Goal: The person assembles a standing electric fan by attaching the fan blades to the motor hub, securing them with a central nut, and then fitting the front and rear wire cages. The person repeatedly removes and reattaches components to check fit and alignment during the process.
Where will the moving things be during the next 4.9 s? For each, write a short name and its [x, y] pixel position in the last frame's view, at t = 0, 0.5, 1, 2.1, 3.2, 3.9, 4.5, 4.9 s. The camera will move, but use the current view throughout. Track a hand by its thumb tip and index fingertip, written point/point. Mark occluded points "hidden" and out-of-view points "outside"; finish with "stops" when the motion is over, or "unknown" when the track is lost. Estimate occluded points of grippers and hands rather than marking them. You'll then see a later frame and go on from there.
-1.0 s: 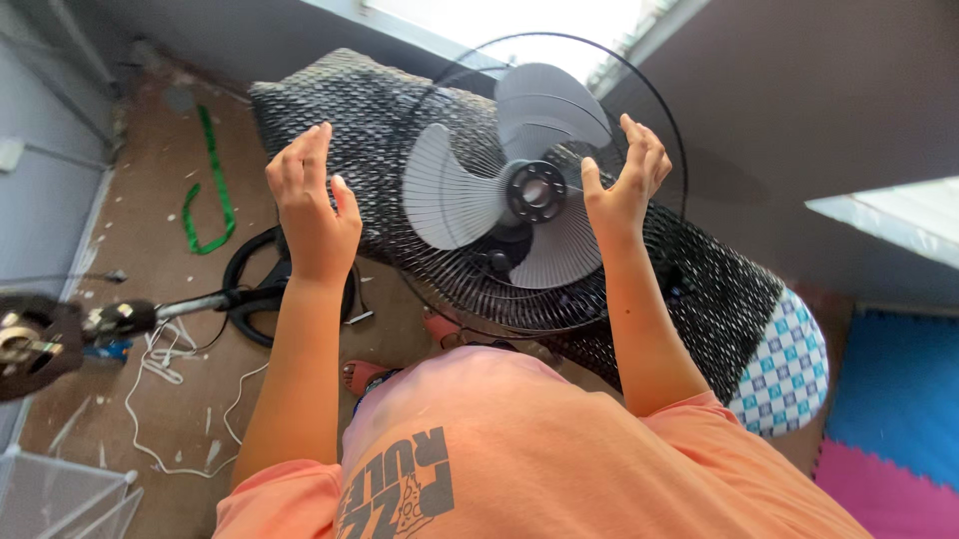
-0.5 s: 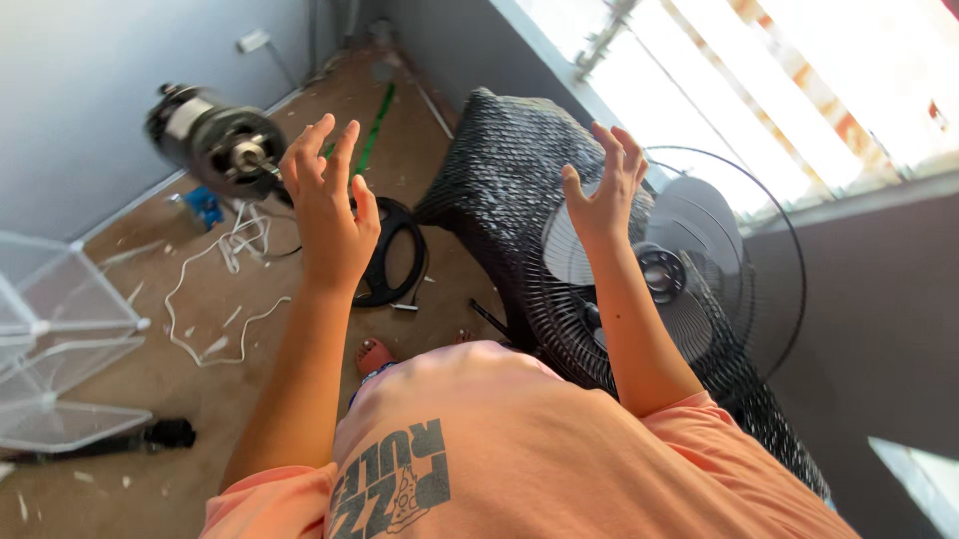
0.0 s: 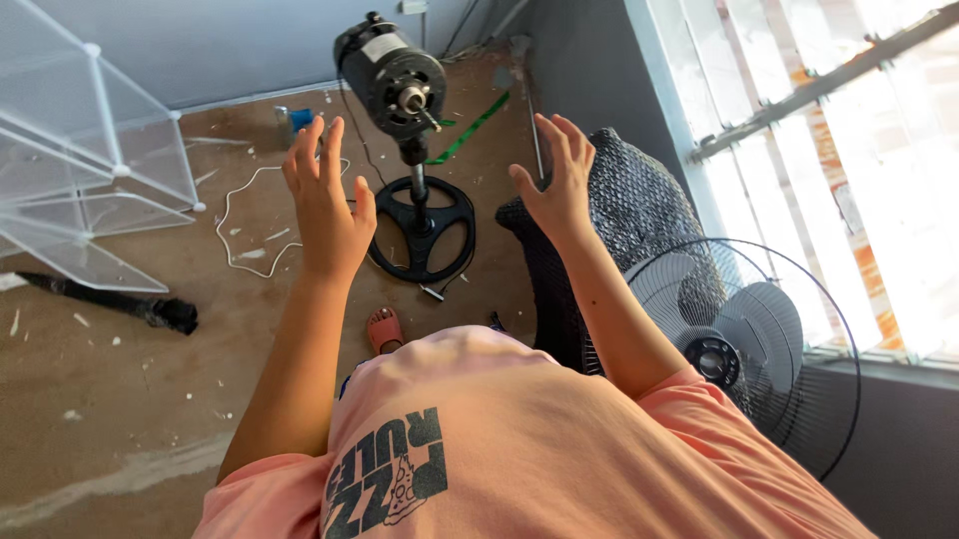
black wire rear fan cage: [713, 362] [713, 362] [713, 362] [713, 362] [712, 352] [687, 246] [573, 147] [492, 117]
left hand: [359, 180]/[338, 119] [328, 203]/[279, 143] [399, 180]/[376, 114] [654, 273]/[691, 231] [649, 255]/[658, 221] [565, 175]/[568, 147] [418, 140]/[407, 132] [328, 167]/[324, 162]
right hand: [515, 170]/[538, 119] [443, 169]/[452, 111] [525, 173]/[554, 121] [765, 430]/[823, 440] [768, 454]/[806, 471] [781, 324]/[822, 321] [706, 171]/[732, 160] [649, 101]/[654, 96]

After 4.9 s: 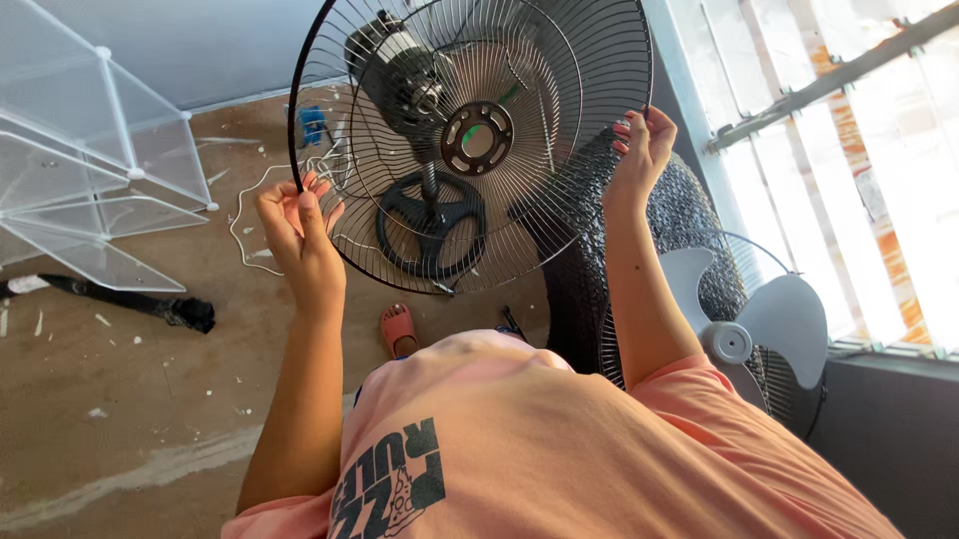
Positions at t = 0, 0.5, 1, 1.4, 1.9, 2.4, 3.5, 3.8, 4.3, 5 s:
black wire rear fan cage: [477, 138] [432, 123] [414, 117] [407, 110] [412, 112] [416, 109] [402, 129] stops
left hand: [307, 196]/[304, 190] [279, 216]/[277, 209] [273, 219]/[269, 211] [276, 220]/[270, 210] [282, 223]/[274, 211] [288, 224]/[276, 208] [373, 217]/[307, 173] [491, 227]/[461, 171] [625, 327]/[639, 291] [613, 358]/[622, 328]
right hand: [639, 115]/[644, 109] [591, 76]/[593, 71] [568, 65]/[571, 62] [559, 59]/[563, 55] [563, 55]/[563, 55] [561, 54]/[559, 54] [572, 98]/[601, 65] [661, 183]/[677, 158] [714, 333]/[723, 321] [623, 368]/[645, 343]

